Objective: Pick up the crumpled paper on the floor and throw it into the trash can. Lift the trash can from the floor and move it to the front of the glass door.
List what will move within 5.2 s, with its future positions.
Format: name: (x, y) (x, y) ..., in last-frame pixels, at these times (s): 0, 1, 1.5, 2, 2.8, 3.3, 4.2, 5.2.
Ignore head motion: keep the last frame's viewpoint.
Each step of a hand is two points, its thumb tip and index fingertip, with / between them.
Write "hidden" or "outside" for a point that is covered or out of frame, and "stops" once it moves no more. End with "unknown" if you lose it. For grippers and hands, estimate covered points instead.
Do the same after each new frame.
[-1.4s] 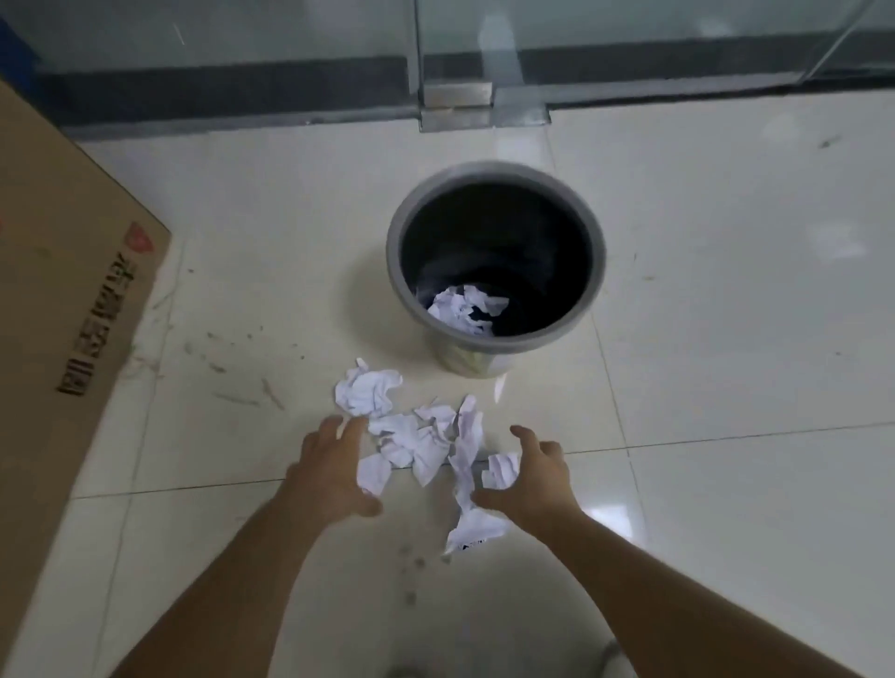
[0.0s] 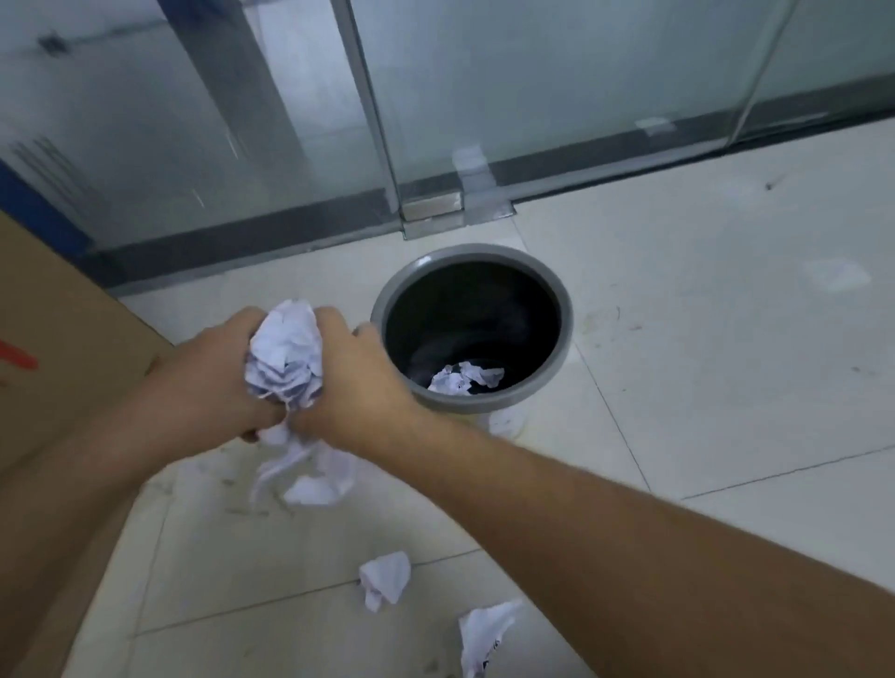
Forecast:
yellow trash can with gray rim: (473, 335) (473, 335) (473, 335) (473, 335) (473, 335) (473, 335) (347, 71) hidden
bunch of crumpled white paper: (289, 375) (453, 375) (453, 375) (453, 375) (453, 375) (453, 375) (344, 192) hidden
small crumpled white paper: (385, 577) (385, 577) (396, 585) (449, 598) (469, 266) hidden hidden hidden
pointed white paper scrap: (484, 633) (484, 633) (482, 639) (455, 598) (493, 255) hidden hidden hidden
left hand: (157, 359)/(201, 363) (387, 378)/(376, 313) (390, 663)/(394, 569) (450, 636)/(456, 593) (482, 332)/(476, 260) (370, 332)/(341, 316) (139, 90)/(136, 85) unknown
right hand: (298, 395)/(291, 326) (412, 407)/(421, 327) outside/(505, 580) (453, 611)/(453, 570) (474, 278)/(488, 221) (567, 306)/(584, 259) (548, 15)/outside unknown

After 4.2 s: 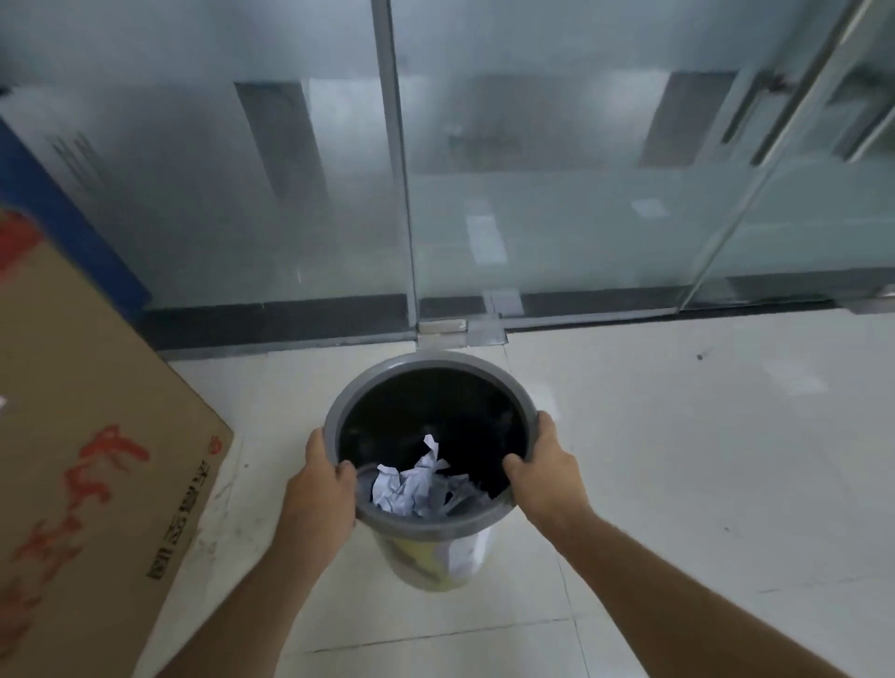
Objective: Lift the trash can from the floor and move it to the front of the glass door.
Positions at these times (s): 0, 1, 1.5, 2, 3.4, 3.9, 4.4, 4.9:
yellow trash can with gray rim: (432, 464) hidden hidden hidden outside outside outside (871, 402)
bunch of crumpled white paper: (417, 488) hidden hidden hidden outside outside outside (843, 414)

